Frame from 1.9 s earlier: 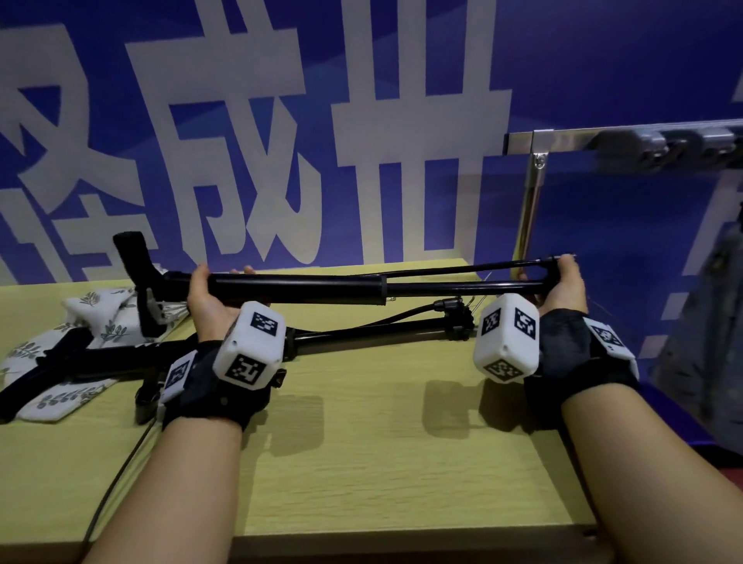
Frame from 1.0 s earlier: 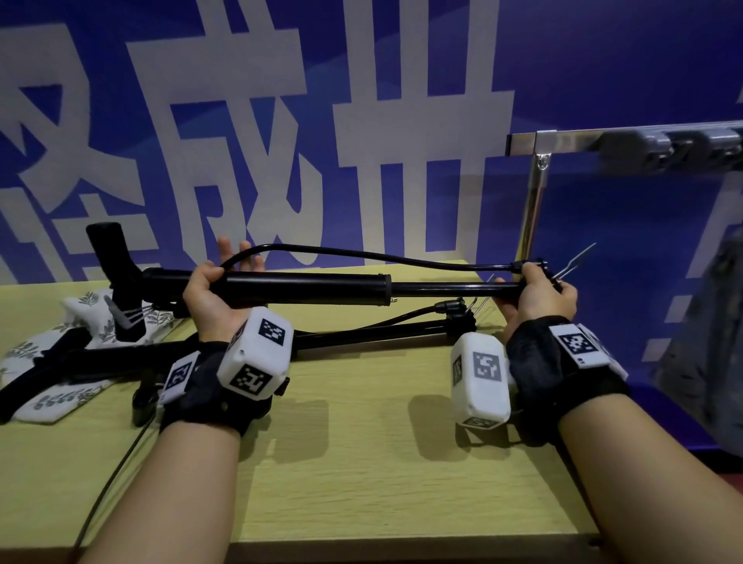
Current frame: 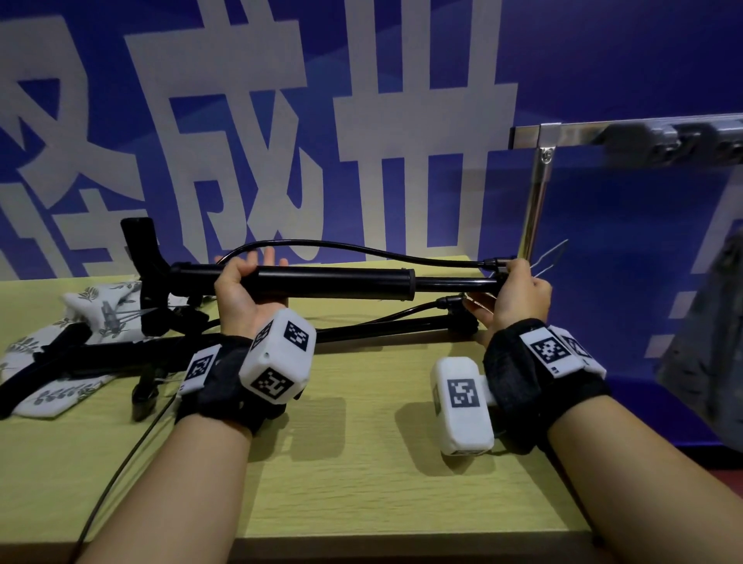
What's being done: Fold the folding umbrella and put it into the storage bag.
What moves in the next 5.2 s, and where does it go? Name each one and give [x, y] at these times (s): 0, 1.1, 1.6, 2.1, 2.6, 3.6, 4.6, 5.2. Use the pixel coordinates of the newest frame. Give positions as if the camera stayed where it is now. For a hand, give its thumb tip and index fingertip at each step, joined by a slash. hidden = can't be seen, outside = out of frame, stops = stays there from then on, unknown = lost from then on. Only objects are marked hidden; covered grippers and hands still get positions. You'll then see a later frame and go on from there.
black hand air pump: [348, 283] [355, 280] [359, 283] [359, 283] [361, 283] [391, 258] [470, 246] [445, 272]
left hand: [261, 263]/[246, 248] [256, 253]/[258, 258] [267, 255]/[264, 262] [273, 253]/[268, 259] [277, 254]/[273, 258] [303, 232]/[308, 234] [262, 223]/[282, 224] [269, 244]/[266, 235]
right hand: [498, 266]/[505, 271] [517, 270]/[514, 268] [495, 277]/[489, 270] [495, 264]/[481, 276] [494, 262]/[474, 276] [473, 234]/[474, 238] [546, 248]/[522, 268] [513, 254]/[501, 273]

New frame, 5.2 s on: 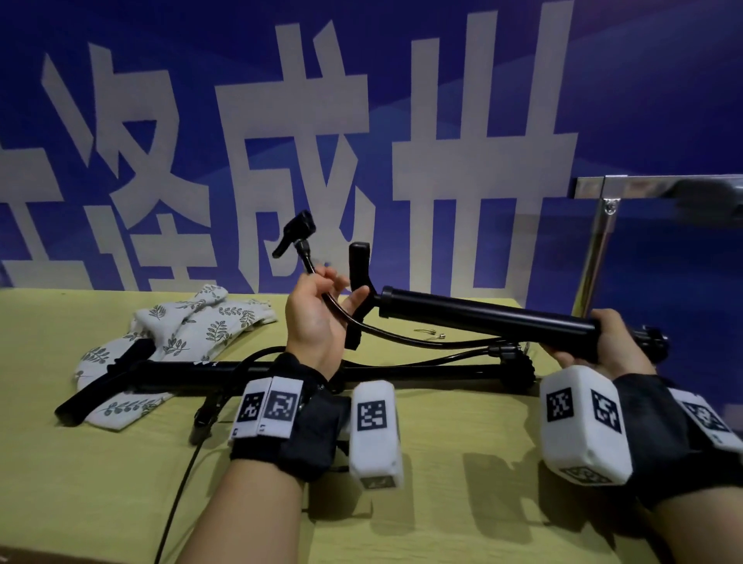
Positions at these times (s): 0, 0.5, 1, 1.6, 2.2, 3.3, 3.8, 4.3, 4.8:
black hand air pump: [505, 322] [499, 330] [499, 305] [531, 334] [522, 338] [497, 386] [483, 383] [480, 386] [518, 385]
small metal inflation needle: [426, 331] [426, 331] [426, 331] [426, 331] [426, 331] [426, 331] [427, 313] [428, 295] [428, 278]
left hand: [331, 281]/[331, 273] [344, 290]/[322, 275] [340, 298]/[336, 292] [402, 297]/[405, 310] [395, 318]/[380, 320] [360, 333]/[360, 304] [363, 336]/[371, 298] [361, 335]/[367, 301] [346, 272]/[368, 284]
right hand: [577, 308]/[561, 326] [573, 313]/[556, 337] [570, 272]/[554, 290] [536, 316]/[540, 325] [524, 322]/[532, 330] [514, 278]/[514, 274] [430, 320]/[438, 321] [417, 331]/[429, 329] [428, 284]/[433, 290]

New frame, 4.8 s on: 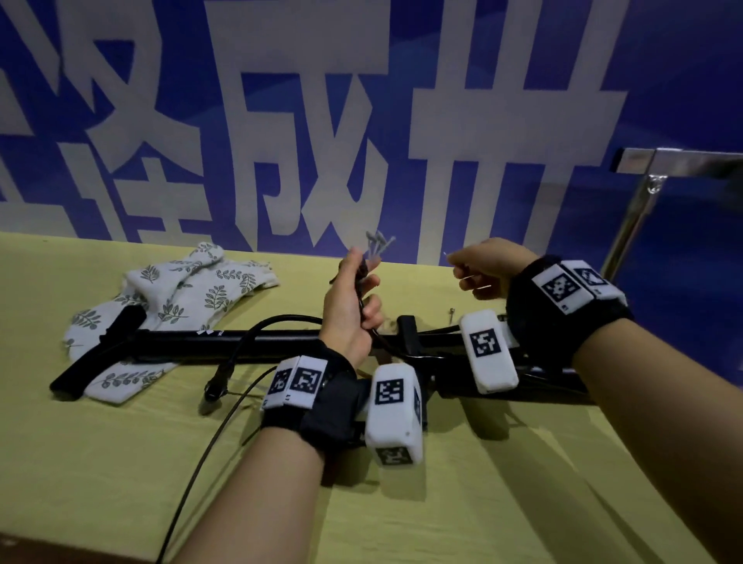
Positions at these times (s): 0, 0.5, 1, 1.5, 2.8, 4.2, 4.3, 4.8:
black hand air pump: [540, 379] [507, 386] [491, 387] stops
small metal inflation needle: [448, 255] [438, 307] [430, 311] [423, 321] [419, 327] [418, 324] [418, 324] [424, 319]
left hand: [360, 246]/[384, 260] [409, 278]/[401, 277] [409, 301]/[396, 285] [404, 300]/[394, 286] [407, 303]/[399, 290] [415, 304]/[411, 286] [416, 303]/[412, 285] [419, 307]/[403, 287]
right hand: [447, 261]/[452, 268] [445, 300]/[442, 309] [436, 301]/[435, 306] [436, 302]/[422, 313] [424, 321]/[414, 321] [422, 335]/[409, 330] [422, 334]/[410, 329] [425, 328]/[416, 315]

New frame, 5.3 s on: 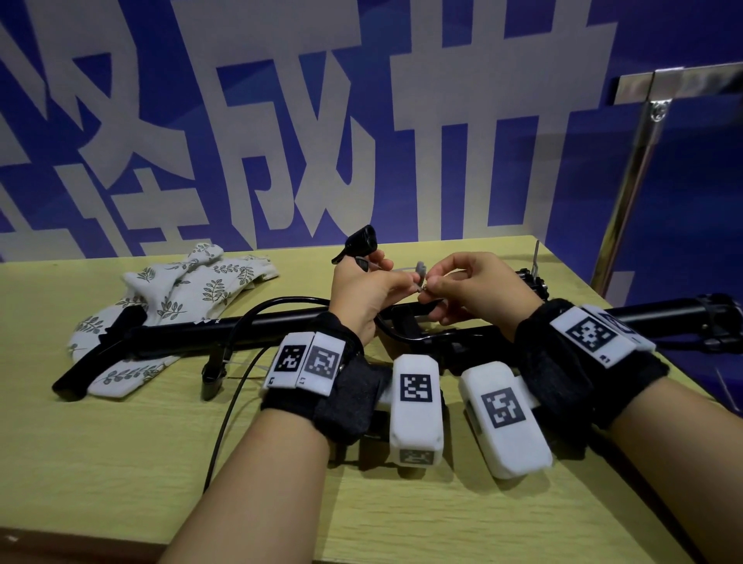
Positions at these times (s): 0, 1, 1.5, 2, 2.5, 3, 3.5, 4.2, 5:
black hand air pump: [499, 347] [522, 343] [548, 331] [554, 326] [550, 331] [568, 325] [593, 321] [576, 317] [625, 340]
leaf-print drawstring bag: [171, 307] [171, 307] [171, 307] [171, 307] [171, 307] [171, 307] [182, 270] [241, 125] [372, 448]
left hand: [413, 278]/[390, 256] [374, 250]/[380, 261] [370, 245]/[384, 253] [391, 248]/[400, 236] [409, 267]/[412, 267] [326, 224]/[333, 225] [237, 290]/[228, 290] [204, 101]/[183, 47] [392, 250]/[403, 276]
right hand: [426, 281]/[425, 283] [416, 317]/[425, 310] [451, 355]/[442, 295] [435, 345]/[420, 243] [424, 355]/[414, 267] [424, 343]/[425, 270] [426, 342]/[427, 271] [433, 321]/[436, 251] [517, 320]/[533, 230]

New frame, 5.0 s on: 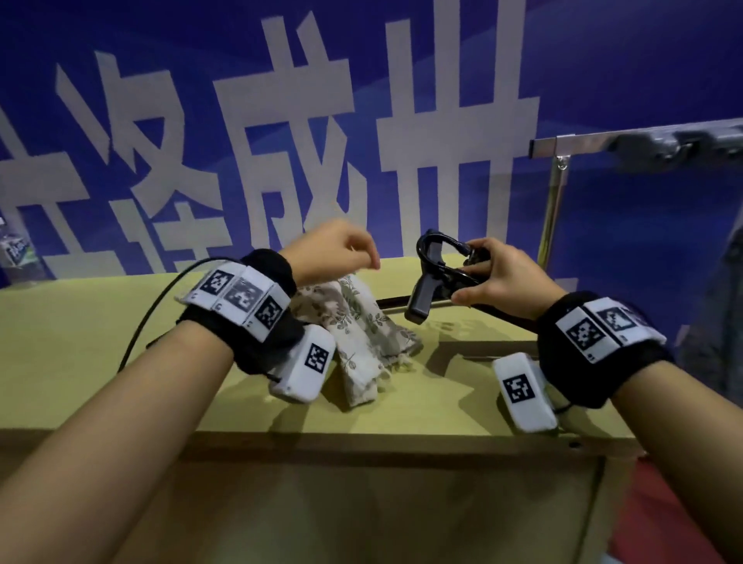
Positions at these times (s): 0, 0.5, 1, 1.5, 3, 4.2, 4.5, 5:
black hand air pump: [511, 312] [517, 347] [507, 361] [507, 348] [479, 353] [512, 297] [513, 289] [494, 319]
leaf-print drawstring bag: [354, 331] [351, 335] [346, 345] [373, 365] [396, 347] [382, 363] [393, 351] [441, 363]
left hand: [371, 261]/[378, 276] [339, 352]/[336, 353] [361, 271]/[359, 288] [411, 325]/[412, 316] [379, 290]/[385, 287] [363, 260]/[356, 270] [398, 201]/[394, 219] [477, 276]/[469, 255]
right hand: [447, 301]/[461, 247] [439, 351]/[437, 288] [430, 371]/[413, 320] [412, 336]/[427, 301] [480, 357]/[449, 343] [468, 319]/[416, 292] [467, 320]/[416, 297] [480, 329]/[459, 319]

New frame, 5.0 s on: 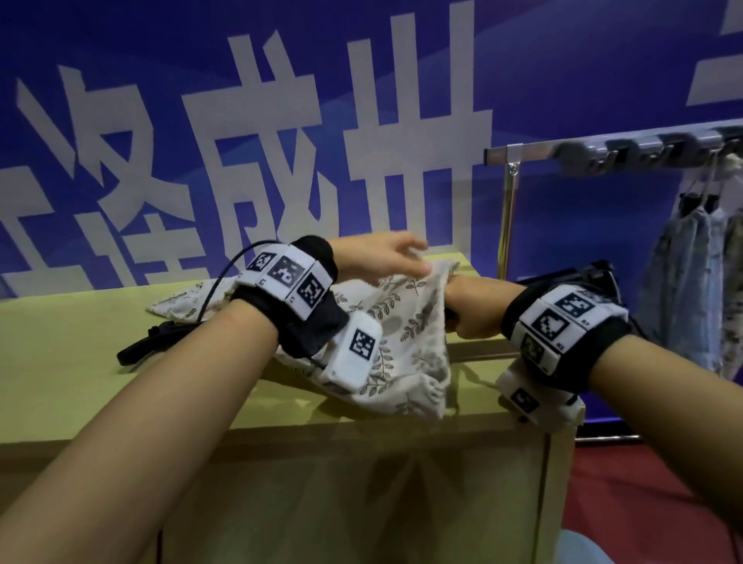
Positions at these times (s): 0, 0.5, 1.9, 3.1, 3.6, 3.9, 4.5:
black hand air pump: [453, 312] [450, 341] [449, 296] [514, 305] [583, 260] [636, 96] outside
leaf-print drawstring bag: [389, 343] [368, 350] [355, 284] [430, 304] [368, 270] [545, 245] outside
left hand: [433, 271]/[427, 254] [401, 352]/[394, 354] [433, 237]/[426, 247] [514, 248]/[509, 262] [542, 253]/[550, 199] [601, 133]/[587, 68] outside
right hand: [440, 321]/[422, 314] [467, 346]/[453, 319] [461, 319]/[465, 308] [524, 291]/[529, 306] [576, 227]/[568, 239] [653, 198]/[627, 207] outside

